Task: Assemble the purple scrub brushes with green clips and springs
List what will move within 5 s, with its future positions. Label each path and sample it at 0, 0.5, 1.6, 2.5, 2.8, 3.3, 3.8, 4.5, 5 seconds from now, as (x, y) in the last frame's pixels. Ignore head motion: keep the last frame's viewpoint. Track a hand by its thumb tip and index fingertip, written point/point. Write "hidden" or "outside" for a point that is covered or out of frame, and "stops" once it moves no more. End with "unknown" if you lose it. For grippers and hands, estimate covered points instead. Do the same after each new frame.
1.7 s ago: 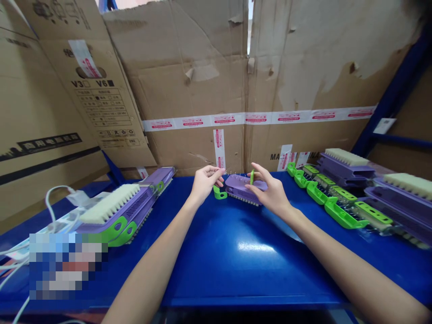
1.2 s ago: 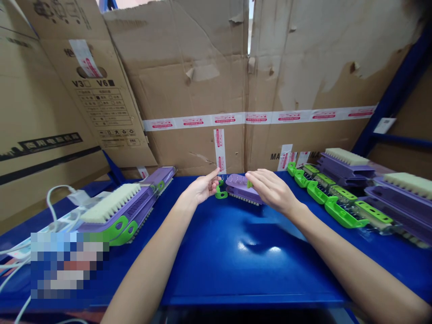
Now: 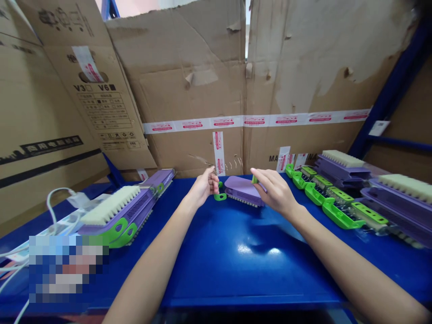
small green brush insert: (254, 179) (266, 183) (262, 187) (262, 184) (262, 185) (264, 185) (264, 184) (262, 182) (262, 181)
left hand: (214, 166)/(217, 180) (206, 163)/(212, 173) (225, 169)/(226, 180) (225, 169)/(225, 180) (225, 169)/(226, 181) (224, 168)/(225, 180) (224, 168)/(225, 180) stops
right hand: (257, 184)/(251, 169) (268, 171)/(278, 157) (261, 182)/(257, 181) (263, 184)/(261, 177) (263, 183)/(266, 174) (267, 193)/(266, 179) (270, 185)/(273, 173) (260, 186)/(260, 177) (259, 188)/(260, 173)

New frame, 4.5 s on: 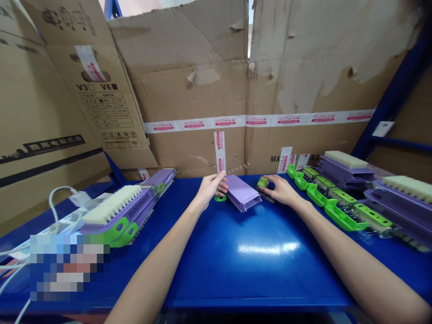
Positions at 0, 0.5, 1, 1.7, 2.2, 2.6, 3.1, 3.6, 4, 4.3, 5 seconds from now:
small green brush insert: (263, 183) (263, 181) (262, 181) (253, 177) (249, 179) (237, 183) (235, 185) (192, 173) (183, 181) (182, 179) (179, 176)
metal coil spring: (236, 168) (237, 169) (238, 170) (237, 170) (242, 170) (235, 166) (233, 172) (231, 182) stops
left hand: (227, 170)/(227, 181) (228, 171)/(228, 183) (229, 171)/(228, 183) (228, 171)/(228, 183) (233, 174)/(233, 184) (236, 176)/(233, 184) (238, 181)/(232, 181) (190, 172)/(190, 172) (187, 179)/(179, 179) (189, 182)/(182, 181) (191, 184)/(184, 177)
right hand: (262, 187)/(261, 178) (260, 189)/(261, 173) (259, 187)/(261, 173) (249, 185)/(255, 164) (246, 187)/(254, 162) (235, 194)/(244, 161) (236, 190)/(240, 163) (246, 181)/(244, 167) (248, 181)/(246, 167) stops

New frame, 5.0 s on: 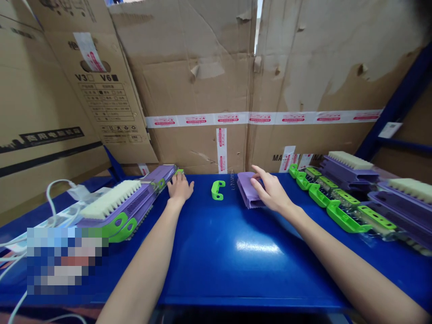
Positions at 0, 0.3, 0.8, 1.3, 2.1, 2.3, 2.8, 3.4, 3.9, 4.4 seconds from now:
metal coil spring: (232, 180) (232, 180) (232, 180) (232, 180) (230, 178) (216, 175) (187, 170) hidden hidden hidden
green end clip: (217, 190) (217, 190) (217, 190) (217, 190) hidden hidden hidden hidden (203, 181) (202, 182)
left hand: (192, 181)/(184, 174) (192, 180)/(183, 171) (189, 180)/(183, 174) (189, 181)/(183, 174) (231, 191)/(231, 186) (221, 189)/(219, 187) (193, 185)/(191, 180) (205, 176)/(202, 169) (200, 183)/(198, 177) (199, 181)/(196, 182)

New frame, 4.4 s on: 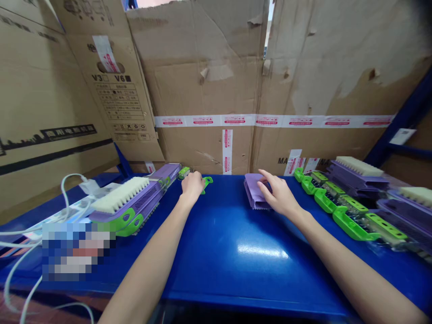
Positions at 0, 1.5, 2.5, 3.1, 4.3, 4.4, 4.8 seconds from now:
green end clip: (207, 182) hidden (202, 177) (202, 177) (198, 168) stops
left hand: (204, 180)/(201, 181) (199, 184)/(204, 182) (190, 182)/(190, 179) (197, 180)/(201, 178) (199, 175)/(197, 174) (199, 175)/(198, 174) (198, 175)/(196, 170)

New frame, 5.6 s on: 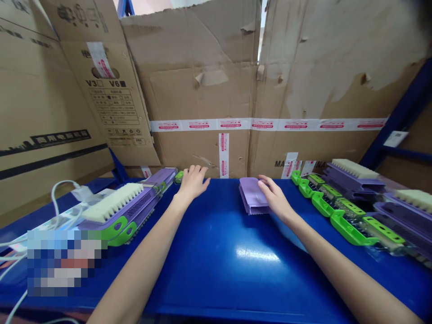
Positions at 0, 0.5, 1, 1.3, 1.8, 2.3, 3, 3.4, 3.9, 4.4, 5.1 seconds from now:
purple brush body: (253, 195) (245, 199) (244, 198) (244, 199) (246, 198) (245, 200) (215, 234) (185, 183) (163, 172) (167, 178) (166, 178)
purple brush with green clip: (162, 180) (166, 179) (164, 179) (164, 175) (203, 176) (222, 178) (218, 183) stops
left hand: (208, 178)/(207, 170) (176, 178)/(167, 171) (172, 179)/(160, 171) (169, 177)/(160, 165) (209, 182)/(201, 166) (232, 180)/(221, 173) (235, 242)/(232, 193) (198, 185)/(194, 161) (170, 171)/(161, 164) (177, 176)/(167, 171) (180, 170)/(168, 164)
right hand: (259, 182)/(257, 176) (248, 191)/(248, 178) (248, 192)/(248, 179) (248, 193)/(248, 180) (252, 189)/(252, 180) (256, 186)/(255, 184) (259, 184)/(258, 180) (259, 186)/(257, 181) stops

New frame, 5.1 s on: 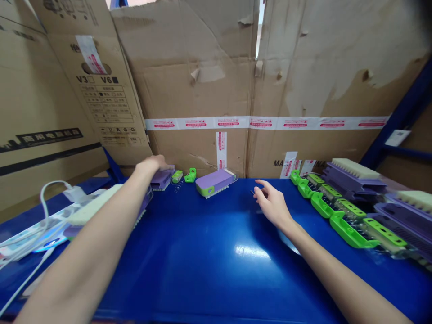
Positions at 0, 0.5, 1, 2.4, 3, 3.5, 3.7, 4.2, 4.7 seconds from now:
purple brush with green clip: (215, 184) (215, 184) (215, 184) (226, 195) (210, 193) (209, 193) (211, 194) (210, 190) (210, 189)
clear plastic cover: (232, 176) (232, 176) (232, 176) (246, 197) (242, 195) (248, 193) stops
thin metal pry tool: hidden hidden hidden hidden hidden hidden (263, 195) (252, 179) (245, 188)
left hand: (176, 170)/(165, 164) (144, 196)/(136, 183) (142, 200)/(138, 184) (227, 203)/(233, 183) (226, 201)/(227, 182) (234, 210)/(227, 182) (234, 206)/(227, 185) (230, 197)/(228, 179) (233, 192)/(231, 182)
right hand: (255, 187)/(253, 182) (253, 189)/(252, 183) (253, 190)/(252, 182) (244, 206)/(238, 182) (238, 202)/(247, 176) (249, 194)/(255, 179) (264, 198)/(267, 188) (262, 186)/(258, 183) (255, 193)/(248, 191)

